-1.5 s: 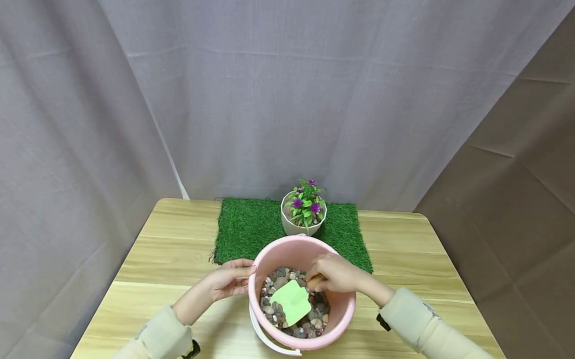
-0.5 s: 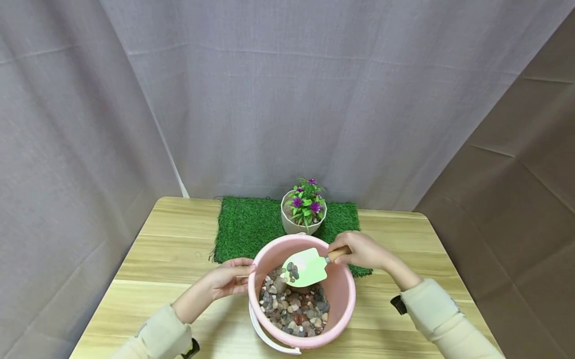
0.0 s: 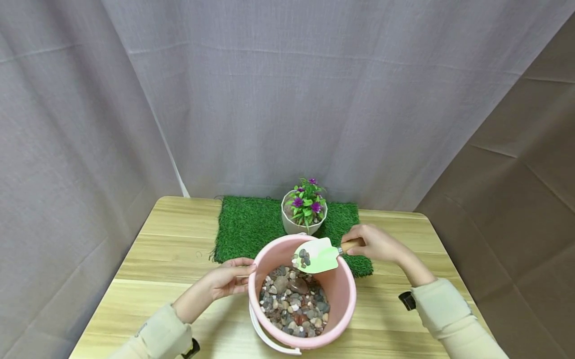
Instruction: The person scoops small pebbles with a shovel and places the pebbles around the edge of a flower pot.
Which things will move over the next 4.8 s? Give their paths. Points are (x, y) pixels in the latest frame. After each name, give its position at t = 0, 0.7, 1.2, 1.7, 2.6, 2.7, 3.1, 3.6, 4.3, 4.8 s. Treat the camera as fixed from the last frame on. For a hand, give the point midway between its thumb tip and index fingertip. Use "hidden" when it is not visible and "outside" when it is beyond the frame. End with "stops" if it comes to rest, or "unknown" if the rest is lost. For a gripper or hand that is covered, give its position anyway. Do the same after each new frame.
green shovel with wooden handle: (323, 254) (331, 248) (344, 238) (350, 230) (346, 215) (345, 213) (339, 205) (332, 201) (341, 202) (353, 204)
right hand: (353, 249) (364, 245) (375, 237) (380, 231) (371, 219) (370, 216) (361, 208) (357, 206) (369, 206) (382, 209)

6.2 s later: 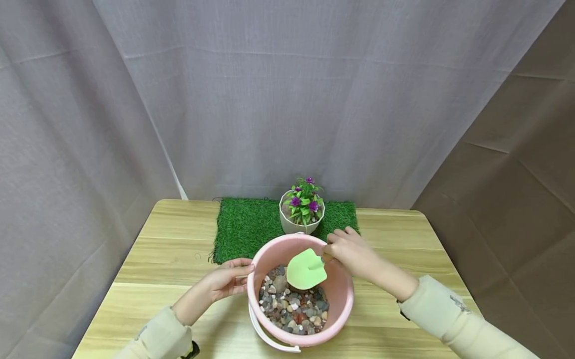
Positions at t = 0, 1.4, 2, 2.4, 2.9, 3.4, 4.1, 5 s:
green shovel with wooden handle: (308, 268) (306, 289) (303, 296) (295, 303) (289, 296) (292, 289) (299, 270) (313, 252)
right hand: (336, 260) (330, 276) (327, 280) (323, 289) (318, 287) (322, 277) (330, 262) (345, 248)

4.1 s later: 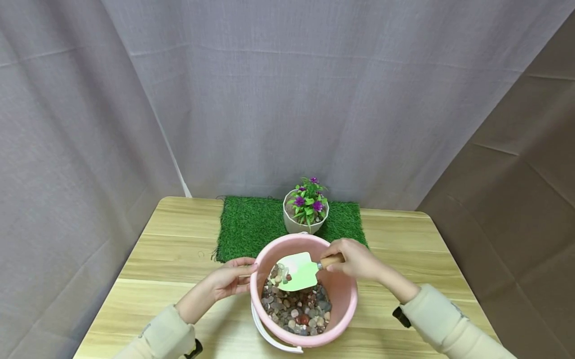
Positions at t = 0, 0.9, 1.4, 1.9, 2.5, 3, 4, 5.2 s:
green shovel with wooden handle: (302, 270) (317, 252) (332, 238) (345, 227) (348, 219) (341, 210) (331, 199) (346, 193)
right hand: (334, 263) (349, 249) (364, 240) (373, 228) (375, 222) (363, 213) (357, 204) (376, 197)

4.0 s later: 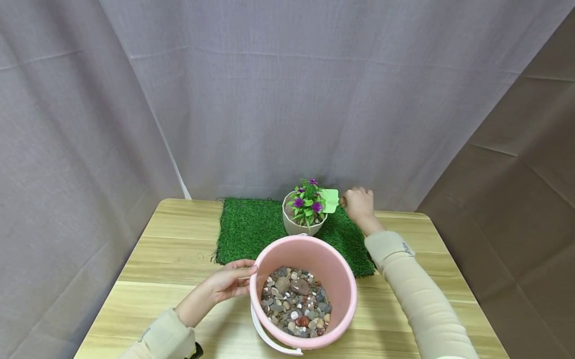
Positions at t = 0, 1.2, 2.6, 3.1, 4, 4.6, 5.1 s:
green shovel with wooden handle: (331, 200) (345, 194) (307, 270) (311, 294) (301, 306) (294, 296) (298, 281)
right hand: (356, 205) (375, 197) (337, 263) (333, 276) (322, 292) (322, 278) (326, 266)

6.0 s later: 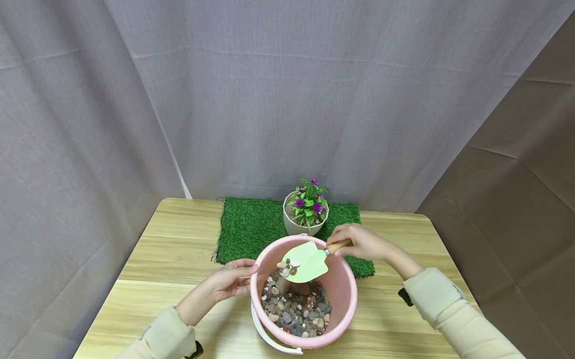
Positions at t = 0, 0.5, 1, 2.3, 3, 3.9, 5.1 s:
green shovel with wooden handle: (309, 260) (322, 248) (342, 234) (342, 214) (332, 202) (332, 189) (341, 210)
right hand: (339, 250) (354, 241) (371, 232) (367, 216) (353, 204) (357, 193) (370, 214)

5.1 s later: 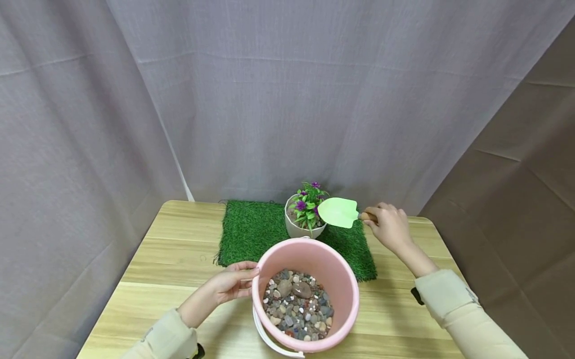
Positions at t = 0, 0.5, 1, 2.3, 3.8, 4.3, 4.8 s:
green shovel with wooden handle: (342, 212) (317, 247) (324, 283) (302, 312) (308, 269) (317, 255) (326, 244)
right hand: (372, 216) (349, 243) (346, 271) (324, 298) (340, 261) (350, 250) (358, 243)

